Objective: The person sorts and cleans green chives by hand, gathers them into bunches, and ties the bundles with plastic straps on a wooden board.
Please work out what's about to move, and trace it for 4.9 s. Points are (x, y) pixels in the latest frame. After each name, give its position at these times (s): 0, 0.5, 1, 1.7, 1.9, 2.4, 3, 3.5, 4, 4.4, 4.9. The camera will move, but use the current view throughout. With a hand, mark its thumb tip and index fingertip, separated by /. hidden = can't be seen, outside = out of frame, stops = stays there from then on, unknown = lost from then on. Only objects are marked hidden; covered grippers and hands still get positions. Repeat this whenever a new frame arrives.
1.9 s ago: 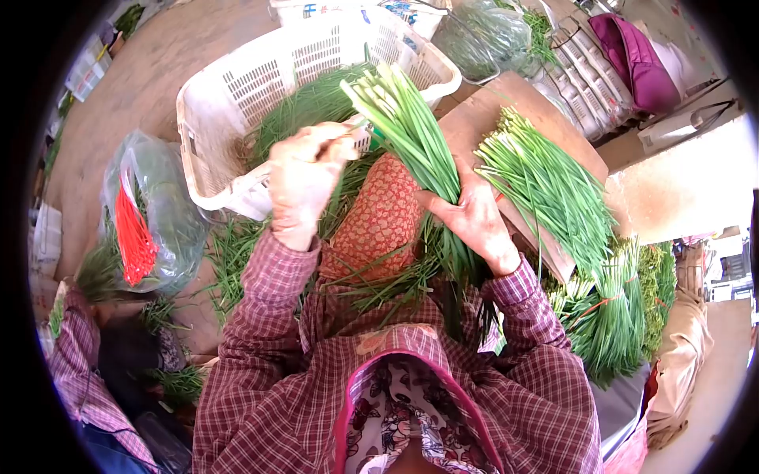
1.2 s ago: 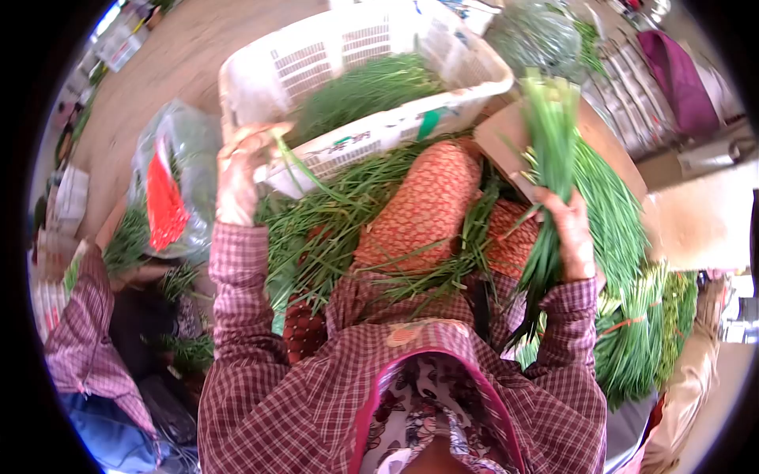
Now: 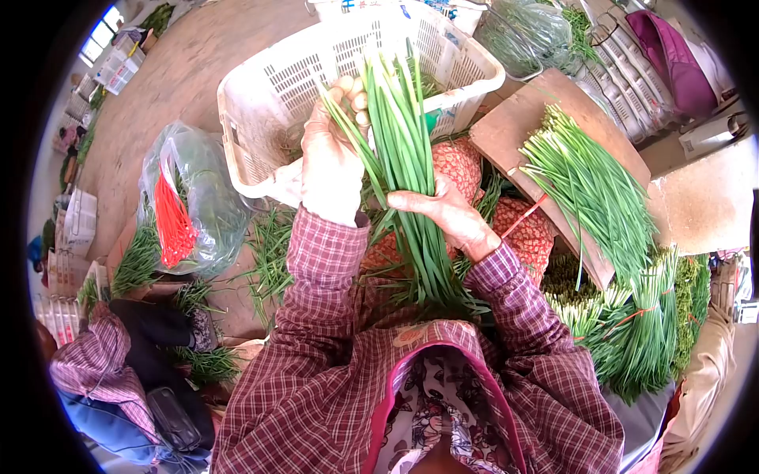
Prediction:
handful of green chives: (408, 172) (446, 186) (394, 178) (425, 237) (432, 246) (304, 78) (279, 44) (301, 11) (304, 24) (307, 45) outside
left hand: (329, 95)/(347, 83) (268, 105)/(269, 99) (361, 121)/(409, 74) (429, 202)/(446, 185) (435, 224)/(461, 203) outside outside outside outside outside unknown
right hand: (387, 203)/(384, 162) (441, 225)/(430, 204) (405, 206)/(360, 211) (374, 163)/(379, 147) (387, 195)/(389, 185) (373, 176)/(375, 109) (399, 77)/(401, 60) (321, 65)/(328, 63) (393, 94)/(407, 89) (429, 93)/(436, 90) (409, 82)/outside

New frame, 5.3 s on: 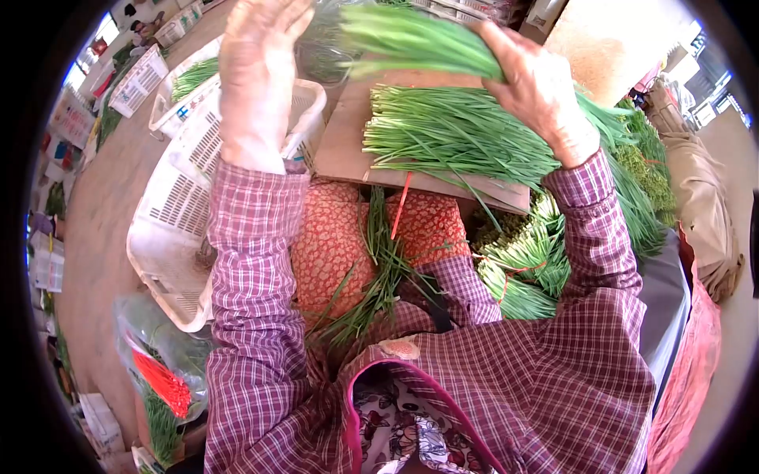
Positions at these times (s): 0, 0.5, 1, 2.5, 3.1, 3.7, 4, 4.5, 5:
handful of green chives: (457, 50) (449, 107) hidden hidden hidden hidden hidden hidden hidden
large bundle of green chives: (463, 133) (455, 139) (459, 139) (469, 134) (466, 127) (474, 136) (477, 135) (497, 145) (486, 156)
red plastic strap: (406, 190) (406, 190) (406, 190) (414, 167) (430, 111) (434, 109) (435, 114) (441, 140) (443, 152)
left hand: outside (435, 132)/(433, 81) (395, 167)/(436, 95) (405, 142)/(432, 92) (414, 71)/(411, 66) (410, 88)/(407, 89) (441, 89)/(434, 87) (447, 107)/(440, 105) (435, 132)/(430, 127)
right hand: (484, 72)/(471, 28) (454, 127)/(446, 87) (437, 140)/(442, 94) (419, 177)/(419, 169) (431, 104)/(437, 103) (434, 103)/(444, 105) (435, 108)/(442, 106) (442, 131)/(449, 130) (442, 132)/(455, 138)

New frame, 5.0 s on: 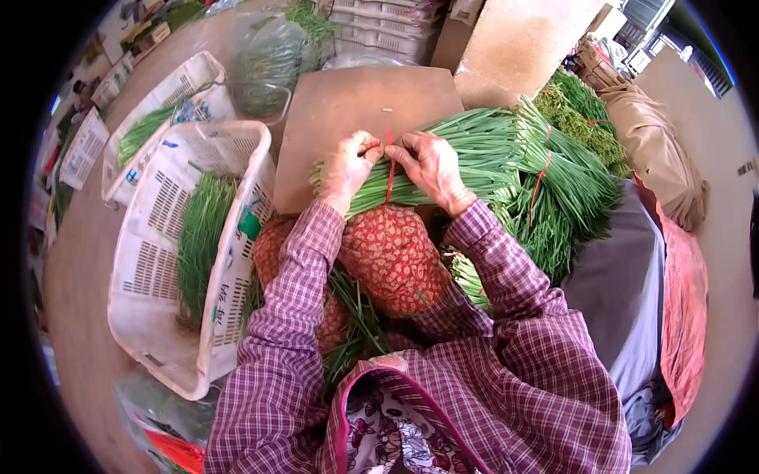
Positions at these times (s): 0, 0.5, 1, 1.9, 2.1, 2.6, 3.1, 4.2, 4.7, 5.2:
large bundle of green chives: (433, 160) (421, 167) (419, 167) (422, 154) (420, 148) (422, 164) (418, 164) (302, 141) (360, 83) (367, 76)
red plastic strap: (391, 168) (392, 180) (388, 175) (372, 155) (362, 141) (367, 134) (372, 135) (322, 153) (374, 138) (383, 130)
left hand: (380, 150)/(374, 145) (374, 154)/(375, 146) (381, 164)/(377, 145) (383, 197)/(356, 137) (366, 186)/(356, 129) (368, 138)/(364, 139) (368, 147)/(364, 139) (266, 107)/(299, 108) (352, 132)/(318, 81) (387, 107)/(370, 83)
right hand: (387, 150)/(400, 152) (384, 162)/(391, 157) (377, 157)/(386, 153) (362, 121)/(365, 124) (365, 104)/(368, 108) (369, 103)/(369, 106) (373, 113)/(378, 115) (357, 112)/(348, 121) (394, 109)/(387, 115) (399, 107)/(390, 112)

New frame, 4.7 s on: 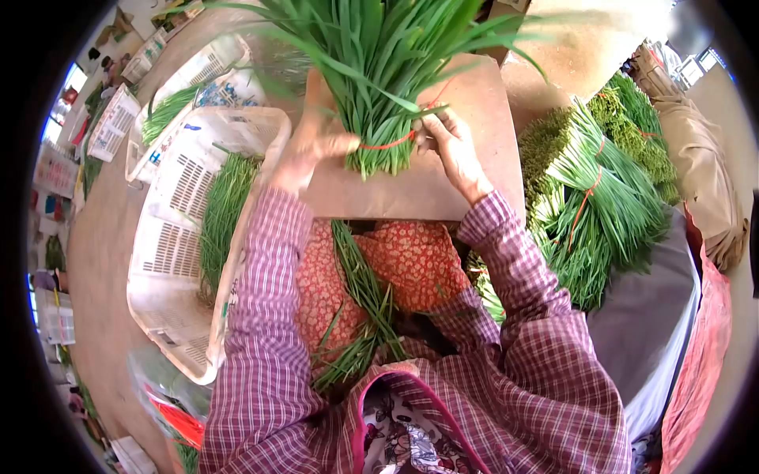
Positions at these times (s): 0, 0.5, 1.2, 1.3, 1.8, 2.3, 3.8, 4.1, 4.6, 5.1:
large bundle of green chives: (379, 77) (389, 69) (472, 147) (475, 141) (480, 139) (491, 145) (597, 216) (586, 232) stops
red plastic strap: (397, 142) (409, 134) (429, 154) (428, 153) (420, 135) (424, 135) (578, 220) stops
left hand: (362, 145)/(331, 74) (409, 113)/(392, 78) (412, 199)/(402, 107) (403, 205)/(391, 116) (412, 184)/(398, 131) (413, 187)/(398, 146) (521, 205)/(558, 165) (520, 290)/(542, 284) (440, 274)/(457, 265) (435, 278)/(448, 264)
right hand: (423, 109)/(414, 116) (428, 108)/(417, 112) (421, 125)/(420, 133) (420, 113)/(422, 121) (423, 89)/(418, 91) (416, 92)/(405, 98) (569, 217)/(585, 192) (600, 296)/(600, 283) (514, 360)/(518, 356) (502, 359)/(507, 357)

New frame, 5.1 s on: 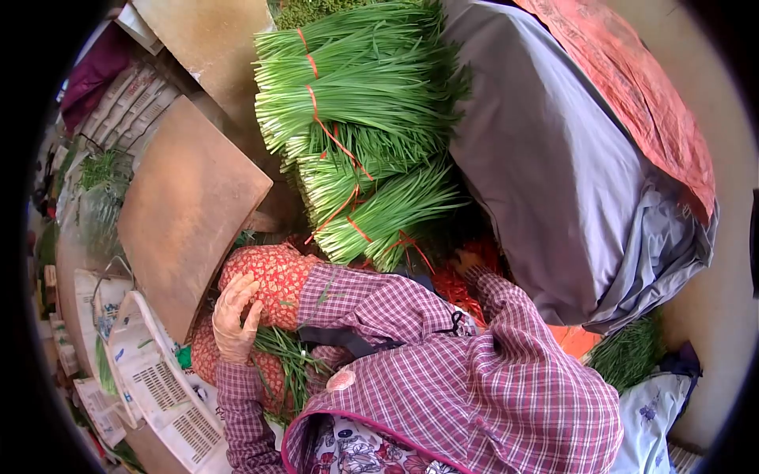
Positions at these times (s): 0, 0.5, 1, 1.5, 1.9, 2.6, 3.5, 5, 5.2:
red plastic strap: hidden (348, 251) (303, 297) (289, 297) (286, 299) (276, 305) (246, 324) (159, 224) (159, 224)
left hand: (260, 304)/(256, 286) (322, 283)/(289, 216) (256, 277)/(286, 266) (236, 279)/(263, 266) (226, 287)/(250, 272) (209, 298)/(233, 282) (168, 335)/(185, 310) (186, 338)/(182, 345) (185, 329)/(169, 342)
right hand: (449, 261)/(454, 252) (339, 215)/(341, 219) (431, 64)/(431, 62) (414, 64)/(418, 63) (445, 81)/(442, 79) (449, 84)/(447, 83) (439, 72)/(426, 76) (130, 187)/(134, 170) (137, 205)/(142, 185)

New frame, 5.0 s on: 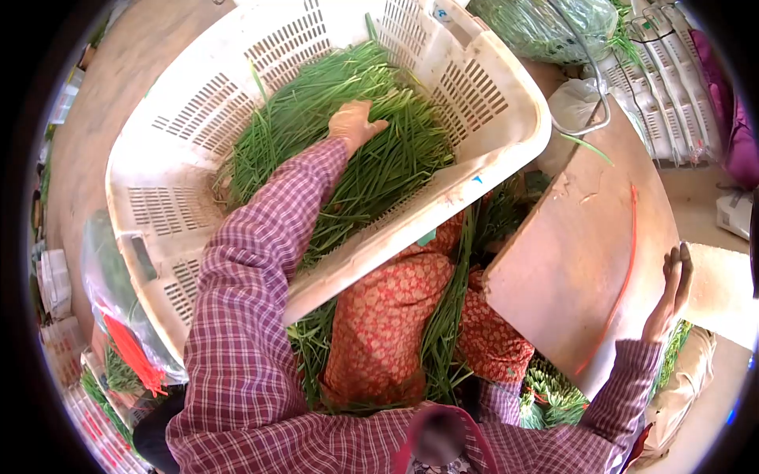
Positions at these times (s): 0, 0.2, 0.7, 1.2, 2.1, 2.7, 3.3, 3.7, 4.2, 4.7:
handful of loose green chives: (320, 113) (325, 116) (330, 117) (334, 106) (303, 139) (88, 379) (151, 406) (140, 397) (149, 361) (146, 335)
left hand: (388, 126)/(370, 105) (398, 119)/(375, 83) (388, 126)/(365, 95) (377, 114)/(358, 94) (300, 102)/(277, 74) unknown
right hand: (682, 265)/(682, 246) (667, 276)/(668, 259) (648, 265)/(651, 248) (648, 274)/(648, 259) (243, 94)/(273, 25) unknown

